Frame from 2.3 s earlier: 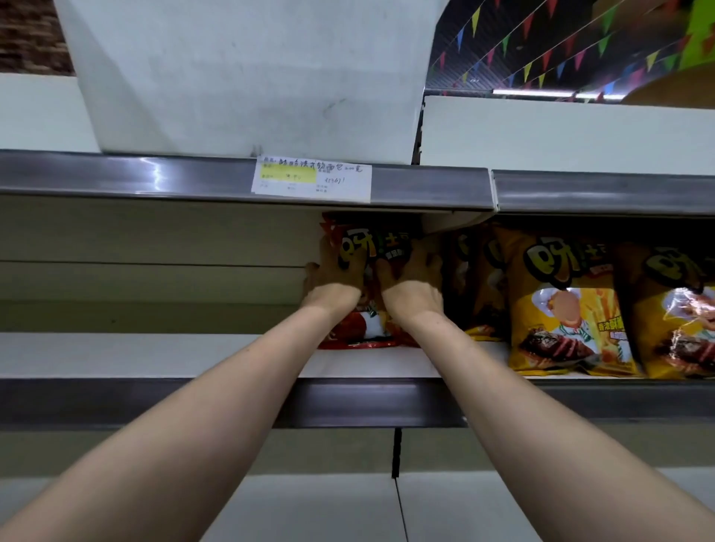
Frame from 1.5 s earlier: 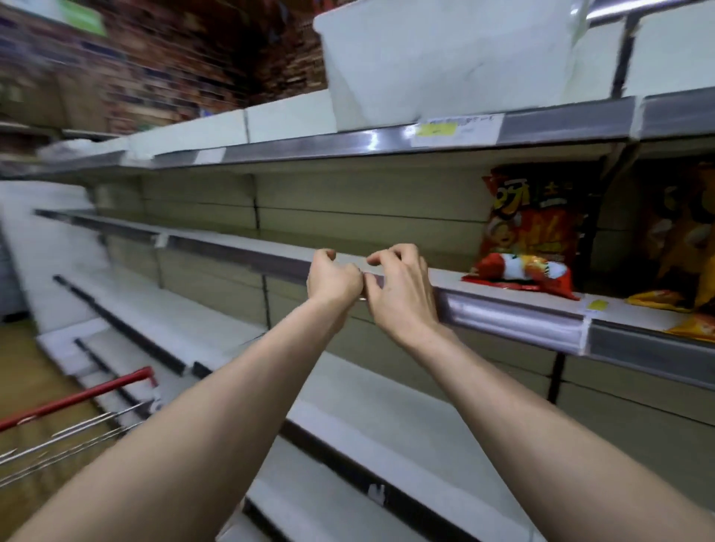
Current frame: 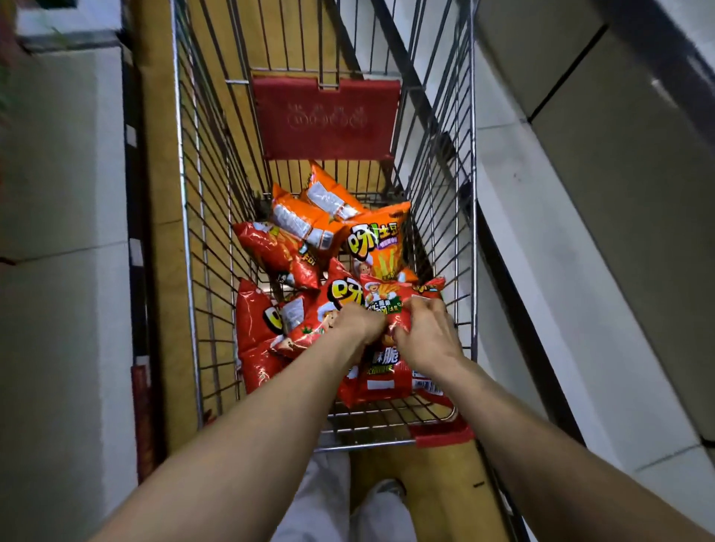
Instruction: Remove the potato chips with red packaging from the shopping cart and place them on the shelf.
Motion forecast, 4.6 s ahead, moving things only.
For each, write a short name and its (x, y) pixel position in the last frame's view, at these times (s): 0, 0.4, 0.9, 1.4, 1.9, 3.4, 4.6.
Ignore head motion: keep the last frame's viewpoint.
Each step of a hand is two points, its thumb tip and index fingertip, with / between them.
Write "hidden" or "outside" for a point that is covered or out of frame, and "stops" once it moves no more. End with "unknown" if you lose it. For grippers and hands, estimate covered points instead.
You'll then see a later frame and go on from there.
red chip bag: (391, 341) (394, 339) (350, 297) (372, 213) (364, 219) (416, 355) (416, 355)
red tomato chip bag: (327, 310) (324, 311) (337, 344) stops
orange-yellow chip bag: (377, 240) (377, 240) (377, 240) hidden hidden (374, 243) (304, 193)
orange-yellow chip bag: (332, 197) (332, 197) (332, 197) (332, 197) (332, 197) (332, 197) (325, 155)
left hand: (391, 320)/(377, 325) (414, 292)/(371, 293) (348, 260)/(356, 288) (326, 262)/(281, 212) (346, 213)/(349, 225) (358, 230)/(352, 234) (309, 157)/(285, 179)
right hand: (397, 326)/(406, 300) (378, 309)/(403, 273) (345, 340)/(346, 259) (394, 198)/(399, 206) (345, 201)/(369, 215) (372, 231)/(400, 222) (353, 212)/(358, 215)

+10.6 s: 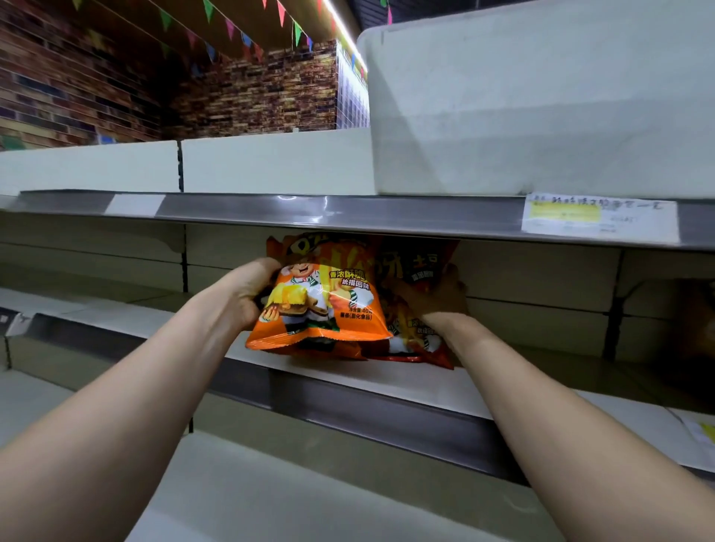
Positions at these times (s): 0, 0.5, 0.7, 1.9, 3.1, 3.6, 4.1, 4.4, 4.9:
red tomato chip bag: (413, 300) (441, 317) stops
orange-yellow chip bag: (318, 300) (310, 358) (385, 373) (545, 336) (568, 277) hidden hidden hidden hidden
orange-yellow chip bag: hidden (335, 300) (419, 309) outside (642, 382) (594, 341) (598, 332) (593, 332) (606, 332)
left hand: (288, 276)/(294, 288) (287, 240)/(314, 285) (349, 282)/(357, 311) (586, 335)/(488, 295) (539, 296)/(544, 306) (566, 263)/(532, 272) (558, 296)/(534, 312) unknown
right hand: (396, 287)/(435, 283) (352, 267)/(359, 291) (422, 269)/(416, 303) outside (675, 388)/(652, 395) (607, 369)/(606, 374) (591, 374)/(605, 378) (617, 412)/(614, 390) (607, 363)/(644, 386)

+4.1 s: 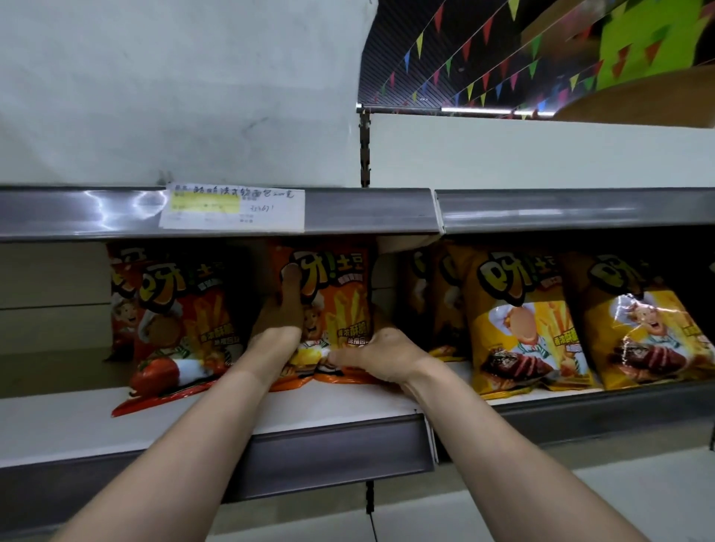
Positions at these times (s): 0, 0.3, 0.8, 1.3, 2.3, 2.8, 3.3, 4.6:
orange-yellow chip bag: (324, 313) (322, 313) (322, 313) (321, 313) (332, 325) stops
right hand: (322, 352)/(344, 350) (348, 380)/(349, 360) (330, 340)/(356, 353) (337, 331)/(363, 342) outside unknown

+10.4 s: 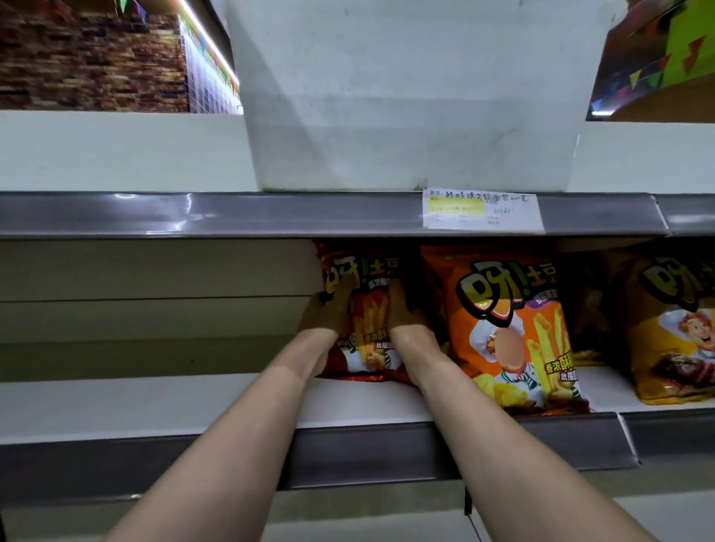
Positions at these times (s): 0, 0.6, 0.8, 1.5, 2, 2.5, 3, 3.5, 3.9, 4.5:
left hand: (349, 273)/(346, 293) (366, 279)/(328, 273) (371, 295)/(321, 276) (359, 254)/(340, 285) (345, 290)/(331, 284) (525, 314)/(479, 288) (669, 372)/(599, 336) (487, 471)/(430, 432) outside unknown
right hand: (393, 284)/(405, 284) (386, 315)/(402, 304) (385, 326)/(412, 293) (371, 337)/(388, 272) (386, 352)/(393, 297) (590, 413)/(572, 327) outside outside/(570, 490) outside unknown

